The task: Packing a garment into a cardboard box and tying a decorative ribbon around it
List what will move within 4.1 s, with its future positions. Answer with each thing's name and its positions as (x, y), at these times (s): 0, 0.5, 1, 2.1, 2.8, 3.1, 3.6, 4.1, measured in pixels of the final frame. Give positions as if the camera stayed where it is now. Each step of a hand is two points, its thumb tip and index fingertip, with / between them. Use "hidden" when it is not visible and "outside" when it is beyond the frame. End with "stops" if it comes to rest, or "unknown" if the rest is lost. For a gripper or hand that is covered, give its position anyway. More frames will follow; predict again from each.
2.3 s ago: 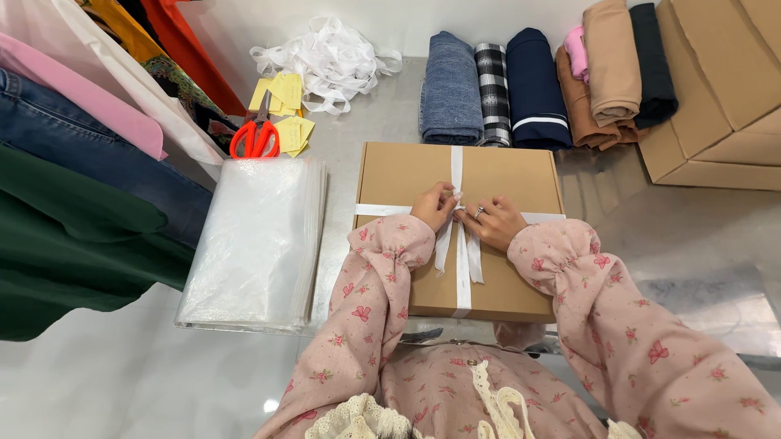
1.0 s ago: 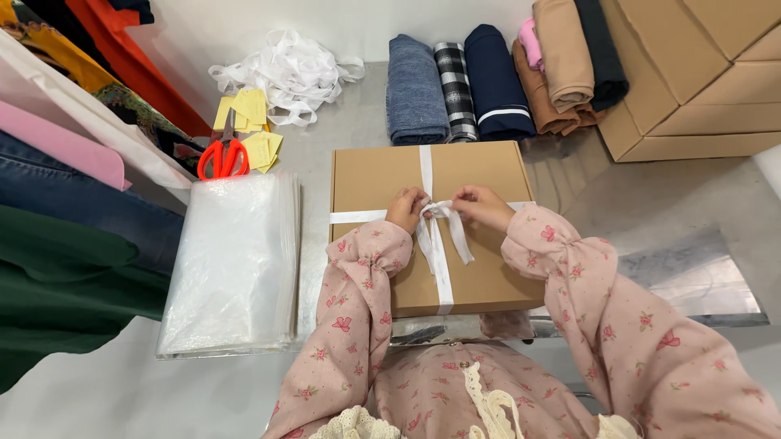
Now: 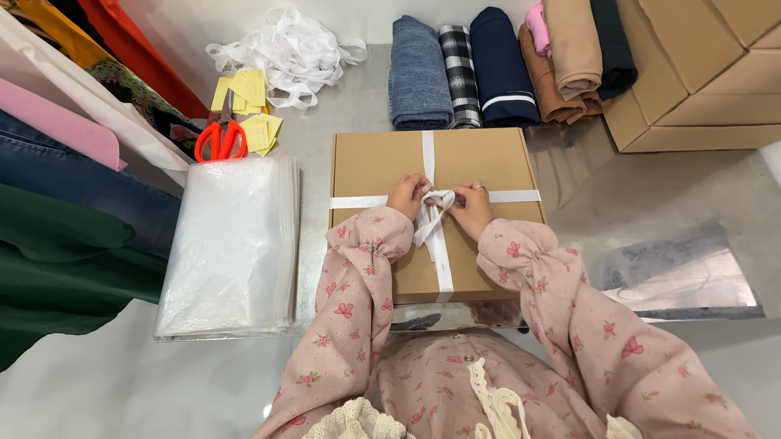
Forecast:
left hand: (427, 185)/(429, 185) (427, 187)/(430, 186) (424, 189)/(427, 185) (405, 190)/(403, 187) (397, 185)/(386, 185) (404, 201)/(398, 196) (415, 218)/(407, 218) (398, 227)/(394, 228)
right hand: (442, 204)/(445, 193) (449, 198)/(450, 190) (443, 192)/(447, 188) (448, 194)/(454, 184) (458, 187)/(466, 177) (444, 191)/(440, 183) (435, 202)/(428, 201) (438, 199)/(429, 201)

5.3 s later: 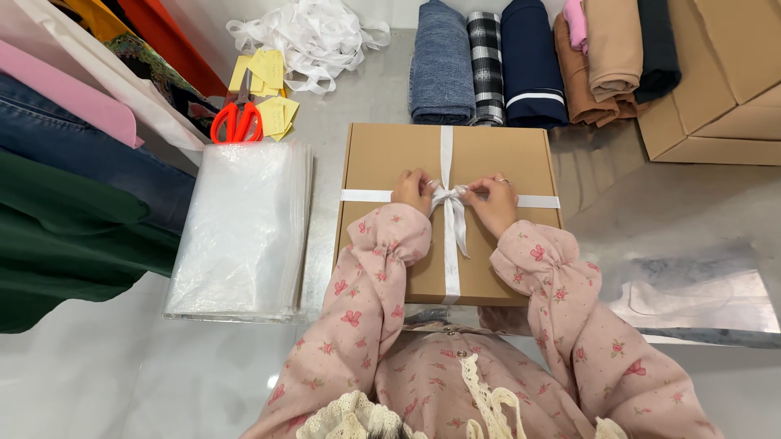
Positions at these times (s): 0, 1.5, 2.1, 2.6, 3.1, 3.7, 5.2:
left hand: (434, 185)/(430, 186) (427, 206)/(412, 208) (439, 180)/(433, 179) (433, 176)/(433, 171) (420, 185)/(418, 186) (427, 204)/(412, 187) (419, 197)/(415, 198)
right hand: (462, 192)/(467, 191) (460, 205)/(449, 192) (470, 189)/(473, 188) (474, 184)/(478, 181) (488, 182)/(492, 178) (483, 192)/(476, 179) (449, 200)/(448, 192)

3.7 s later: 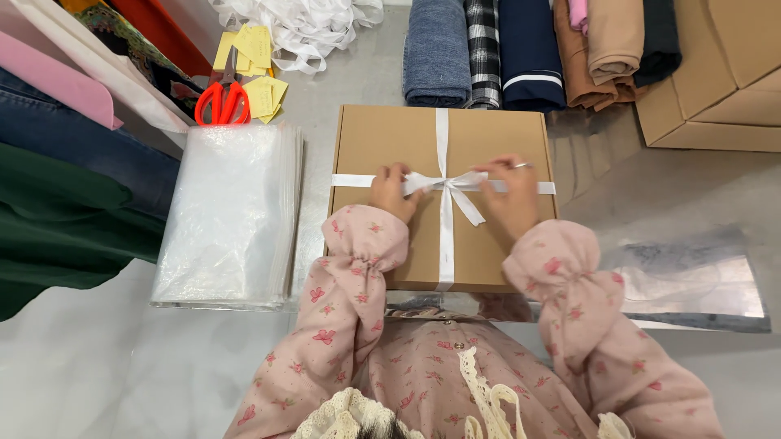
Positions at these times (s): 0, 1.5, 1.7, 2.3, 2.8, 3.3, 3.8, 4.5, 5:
left hand: (423, 192)/(407, 174) (414, 185)/(410, 185) (419, 154)/(416, 152) (425, 153)/(422, 147) (418, 138)/(415, 135) (437, 179)/(440, 173) (441, 184)/(443, 184) (428, 165)/(412, 183) (418, 178)/(418, 171)
right hand: (481, 179)/(474, 167) (446, 187)/(445, 180) (452, 190)/(455, 168) (447, 187)/(450, 183) (448, 187)/(451, 184) (466, 198)/(477, 185) (476, 214)/(483, 212) (470, 183)/(476, 186) (472, 180)/(477, 178)

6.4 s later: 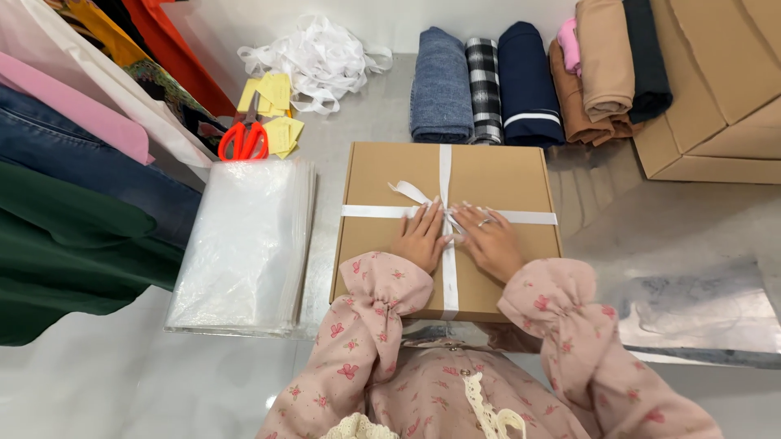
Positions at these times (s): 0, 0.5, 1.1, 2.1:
left hand: (449, 235)/(442, 209) (445, 229)/(440, 201) (420, 238)/(408, 212) (424, 246)/(415, 239)
right hand: (460, 236)/(450, 213) (466, 224)/(461, 198) (488, 233)/(494, 206) (482, 245)/(487, 214)

